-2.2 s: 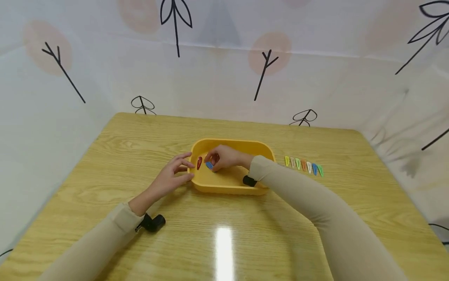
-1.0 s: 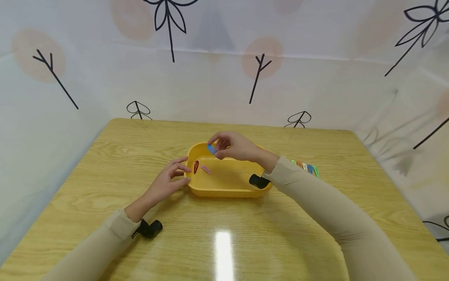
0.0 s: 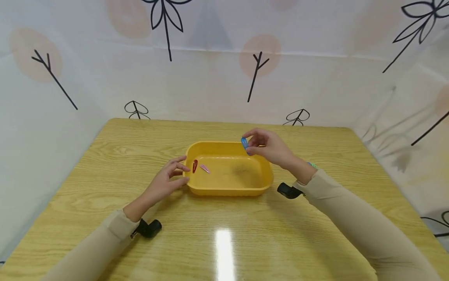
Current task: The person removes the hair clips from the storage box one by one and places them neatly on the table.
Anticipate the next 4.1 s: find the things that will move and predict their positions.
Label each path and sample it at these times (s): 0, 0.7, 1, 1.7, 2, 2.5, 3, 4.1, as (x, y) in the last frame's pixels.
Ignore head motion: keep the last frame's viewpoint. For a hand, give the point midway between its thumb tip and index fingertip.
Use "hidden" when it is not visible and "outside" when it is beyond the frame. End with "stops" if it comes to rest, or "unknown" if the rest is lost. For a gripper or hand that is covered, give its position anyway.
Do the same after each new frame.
blue hair clip: (245, 144) (275, 145) (286, 147) (305, 154) (312, 157) (320, 164) (321, 170) (320, 170)
right hand: (251, 144) (281, 144) (292, 145) (312, 152) (320, 155) (329, 163) (328, 167) (329, 153)

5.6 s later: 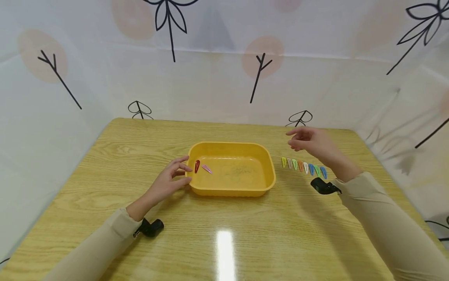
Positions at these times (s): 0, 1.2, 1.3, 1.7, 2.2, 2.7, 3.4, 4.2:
right hand: (294, 139) (254, 138) (250, 139) (238, 142) (225, 151) (218, 161) (213, 167) (214, 164)

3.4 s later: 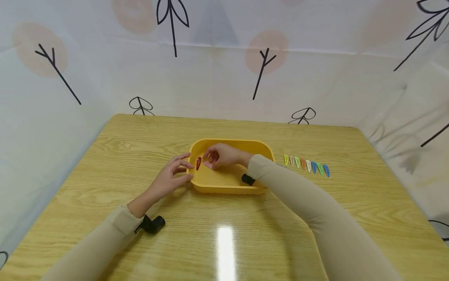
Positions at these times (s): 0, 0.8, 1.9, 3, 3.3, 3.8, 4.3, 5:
pink hair clip: (208, 165) (210, 162) (218, 142) (259, 138) (271, 141) (290, 148) (309, 153) (330, 162)
right hand: (215, 164) (216, 162) (225, 142) (266, 137) (277, 140) (297, 147) (314, 153) (336, 161)

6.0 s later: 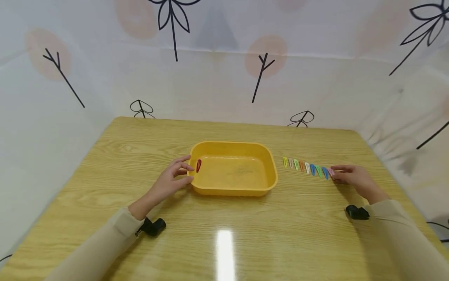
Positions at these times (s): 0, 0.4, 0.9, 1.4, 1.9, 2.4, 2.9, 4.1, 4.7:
right hand: (339, 171) (339, 172) (339, 164) (329, 154) (313, 146) (295, 141) (275, 139) (235, 147) (217, 156)

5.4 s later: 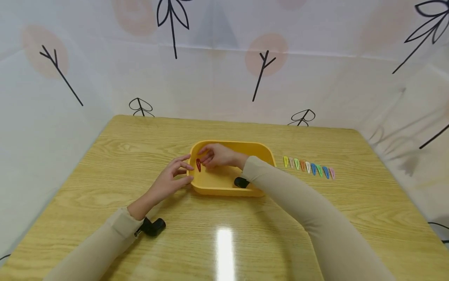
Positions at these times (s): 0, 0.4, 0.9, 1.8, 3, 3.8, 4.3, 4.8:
red hair clip: (199, 165) (199, 165) (199, 162) (203, 151) (243, 141) (282, 148) (305, 150) (325, 159)
right hand: (208, 162) (205, 167) (206, 165) (209, 153) (250, 141) (288, 146) (310, 150) (331, 159)

